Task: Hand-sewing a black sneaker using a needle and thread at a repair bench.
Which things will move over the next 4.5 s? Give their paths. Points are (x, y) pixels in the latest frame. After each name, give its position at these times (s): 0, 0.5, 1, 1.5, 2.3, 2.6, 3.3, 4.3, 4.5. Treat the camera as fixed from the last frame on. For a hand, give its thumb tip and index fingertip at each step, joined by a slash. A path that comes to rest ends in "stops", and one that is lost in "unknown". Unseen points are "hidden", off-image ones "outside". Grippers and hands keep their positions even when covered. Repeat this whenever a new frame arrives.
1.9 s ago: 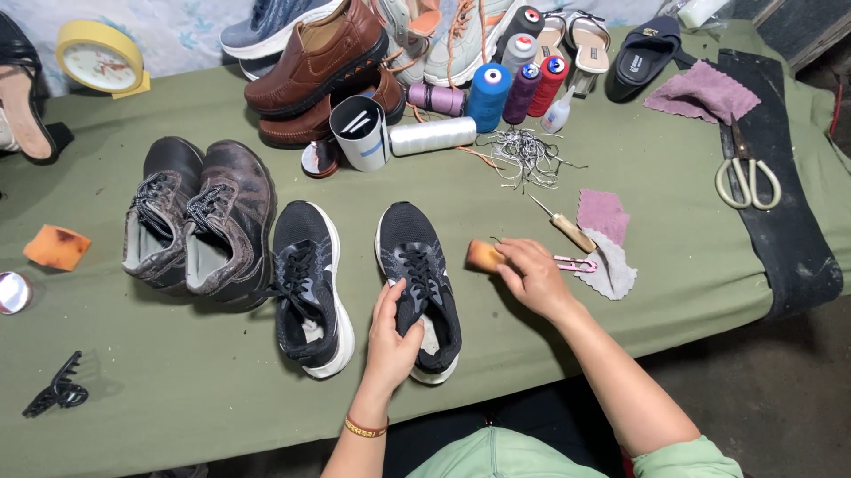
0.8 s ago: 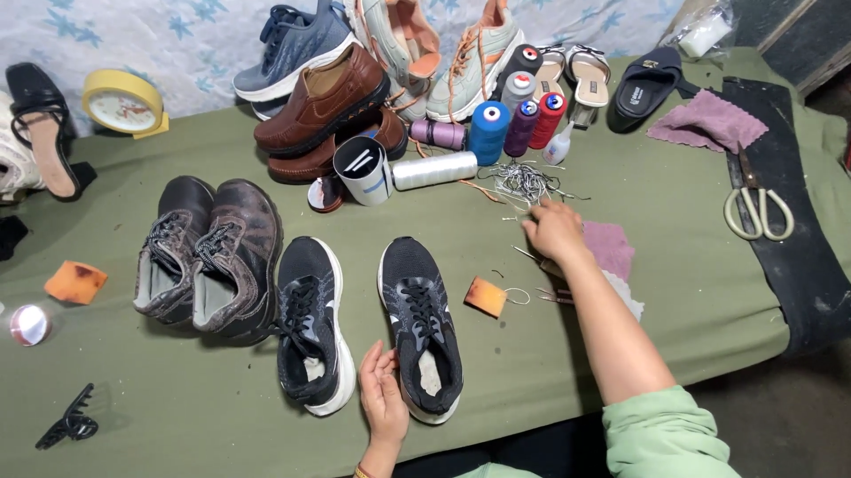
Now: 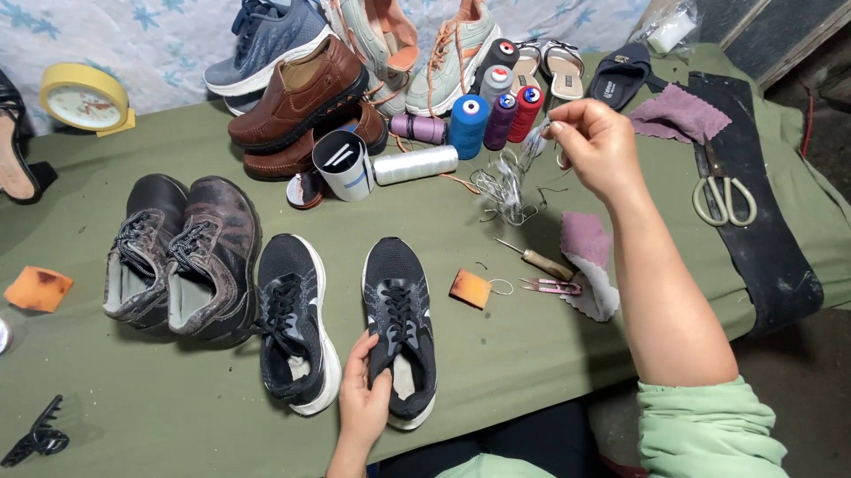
tangle of white and black threads: (507, 183) (499, 202) (499, 202) (489, 194) (508, 201) (516, 206) stops
length of black thread: hidden hidden hidden hidden (543, 157) (561, 143) hidden (480, 242) (488, 236)
left hand: (385, 372)/(377, 340) (343, 390)/(354, 350) (346, 388)/(355, 353) (346, 388)/(353, 354) (348, 385)/(354, 352) (347, 385)/(353, 352) (394, 310)/(400, 300) (391, 254)/(396, 260) (400, 255)/(404, 261)
right hand: (554, 127)/(552, 121) (531, 172)/(532, 165) (543, 197)/(541, 199) (473, 213)/(486, 215) (556, 132)/(554, 139) (595, 88)/(594, 104) (549, 167)/(542, 177) (586, 228)/(573, 225) (583, 218)/(578, 220)

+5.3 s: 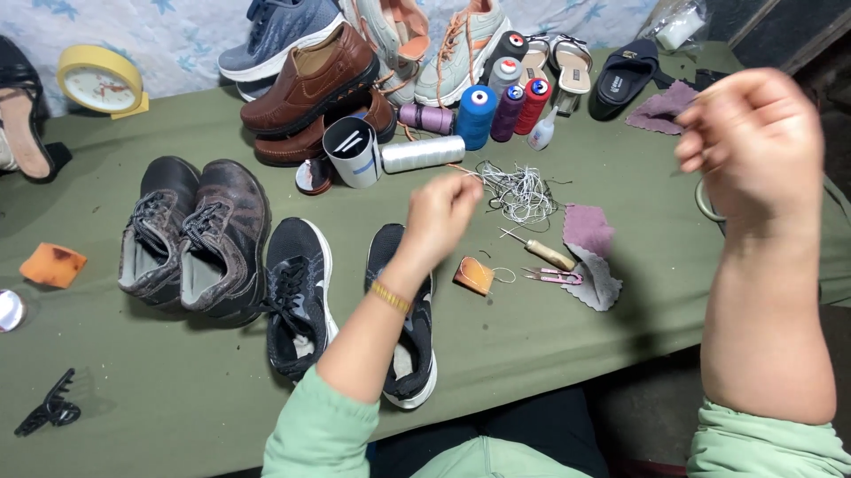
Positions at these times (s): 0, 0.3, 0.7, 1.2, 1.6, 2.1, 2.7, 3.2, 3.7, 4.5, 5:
orange wax block: (473, 275) (473, 275) (473, 275) (469, 273) (484, 270) (512, 264) stops
length of black thread: (517, 221) (527, 222) (481, 284) (449, 314) (458, 322) (467, 331) (481, 305) (495, 284) (515, 269) (521, 269) (521, 274)
left hand: (472, 198)/(480, 193) (497, 197)/(501, 188) (488, 292)/(491, 279) (433, 315)/(436, 319) (451, 324)/(456, 325) (452, 336)/(456, 339) (415, 345)/(421, 344) (396, 332)/(400, 339) (391, 326)/(393, 336) (392, 330)/(390, 329) (382, 325)/(386, 325)
right hand: (708, 91)/(712, 104) (558, 232)/(552, 226) (492, 280)/(484, 277) (467, 279)/(465, 270) (493, 276)/(479, 263) (486, 328)/(474, 322) (544, 276)/(543, 270) (603, 232)/(603, 229) (641, 211)/(641, 213) (665, 208)/(668, 210) (680, 210)/(675, 216)

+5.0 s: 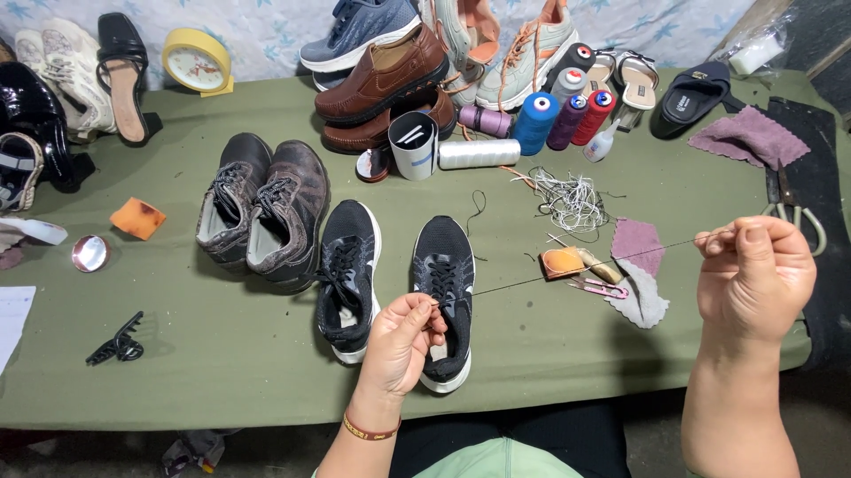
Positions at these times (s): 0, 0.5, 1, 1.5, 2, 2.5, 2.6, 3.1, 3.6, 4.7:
length of black thread: (572, 271) (704, 264) (532, 320) (530, 323) (514, 321) (511, 324) (515, 317) (518, 324) (511, 342) (507, 342)
left hand: (428, 305)/(431, 305) (422, 307)/(429, 315) (524, 369)/(522, 334) (524, 366)/(523, 361) (499, 335)/(497, 330) (497, 340)/(489, 319) (489, 339)/(487, 329) (508, 356)/(506, 337) (500, 350)/(499, 347) (486, 351)/(477, 329)
right hand: (747, 223)/(741, 230) (772, 238)/(767, 247) (523, 355)/(523, 351) (526, 359)/(524, 352) (526, 342)/(524, 333) (531, 327)/(527, 325) (534, 331)/(529, 327) (525, 358)/(527, 340) (513, 356)/(514, 351) (519, 348)/(518, 344)

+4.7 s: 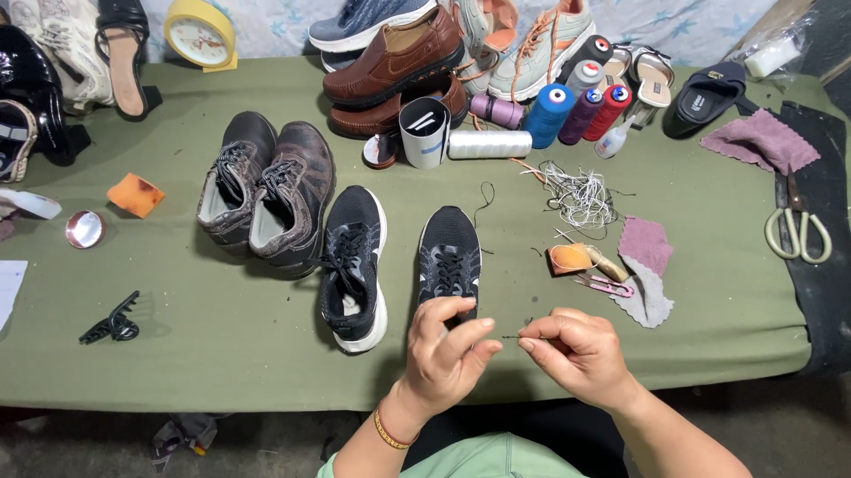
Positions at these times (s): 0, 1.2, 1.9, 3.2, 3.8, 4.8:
black sneaker with white sole: (448, 276) (448, 276) (448, 276) (467, 284) stops
length of black thread: (513, 336) (520, 332) (511, 331) hidden (518, 336) (496, 318)
pink thread snips: (608, 285) (608, 285) (608, 285) (608, 285) (608, 285) (589, 277)
left hand: (495, 345)/(486, 322) (491, 345)/(473, 355) (437, 367)/(440, 364) (478, 343)/(467, 328) (510, 333)/(512, 337) (495, 321)/(499, 321)
right hand: (526, 342)/(525, 338) (506, 355)/(503, 348) (523, 332)/(522, 329) outside (520, 348)/(517, 348) (591, 276)/(594, 277)

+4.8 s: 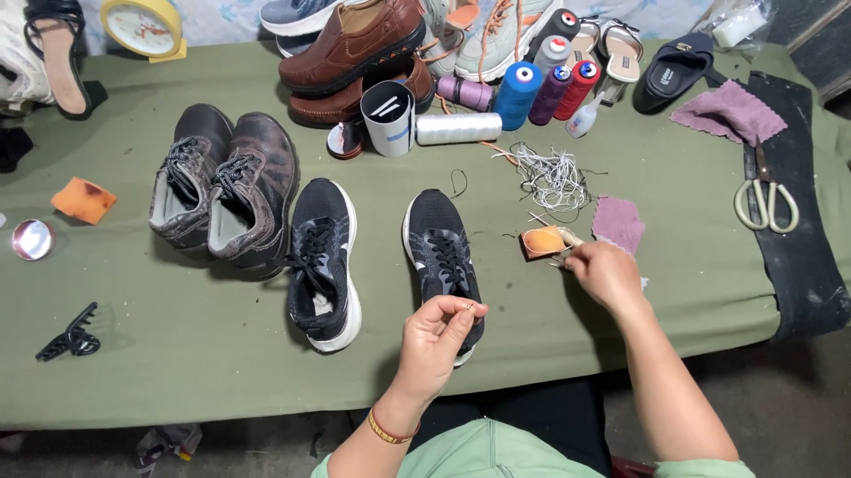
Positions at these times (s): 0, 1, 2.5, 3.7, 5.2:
black sneaker with white sole: (443, 270) (443, 270) (443, 270) (440, 298) (384, 295)
wooden-handled awl: (570, 239) hidden (689, 210) (507, 266) (566, 282)
pink thread snips: (566, 259) (538, 253) (572, 280) stops
left hand: (469, 313)/(473, 313) (454, 320)/(458, 318) (405, 287)/(403, 274) (412, 311)/(373, 253) (404, 334)/(291, 292)
right hand: (568, 259)/(571, 259) (538, 251)/(545, 226) (630, 203)/(642, 203) (495, 286)/(476, 270) (540, 283)/(531, 253)

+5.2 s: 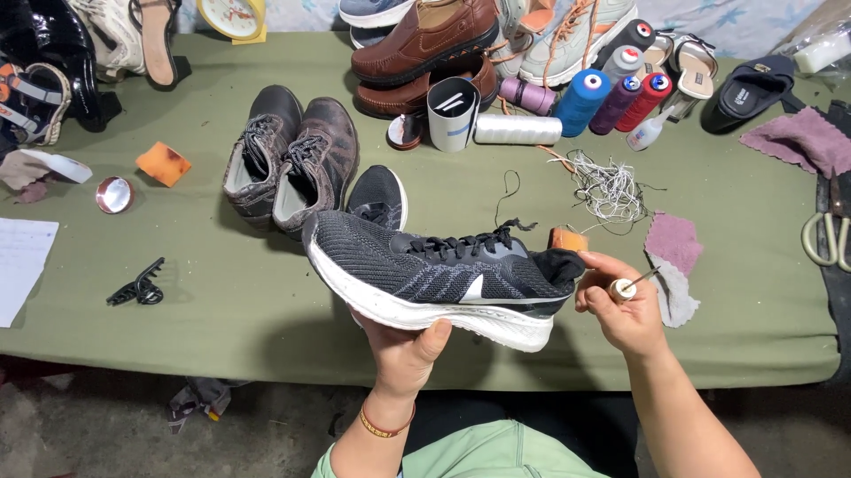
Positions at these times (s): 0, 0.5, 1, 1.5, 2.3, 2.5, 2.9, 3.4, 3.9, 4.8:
black sneaker with white sole: (439, 279) (441, 280) (448, 280) (478, 293) (464, 276) (434, 267) (382, 267) (379, 286) (381, 303) (403, 316)
wooden-handled awl: (624, 288) (625, 291) (623, 293) (628, 313) (623, 317) (625, 295) (515, 356) (500, 355) (509, 351) (512, 343)
left hand: (453, 320)/(352, 265) (441, 321)/(361, 264) (435, 308)/(358, 258) (429, 293)/(417, 260) (477, 330)/(456, 269) (467, 317)/(425, 266) (425, 295)/(382, 268) (439, 304)/(410, 266) (441, 308)/(394, 266) (432, 310)/(418, 274)
right hand: (590, 289)/(584, 258) (591, 295)/(587, 255) (588, 302)/(581, 264) (589, 323)/(596, 309) (585, 322)/(590, 308) (594, 299)/(596, 273) (520, 377)/(502, 338) (503, 374)/(485, 356) (514, 368)/(481, 345) (514, 359)/(500, 333)

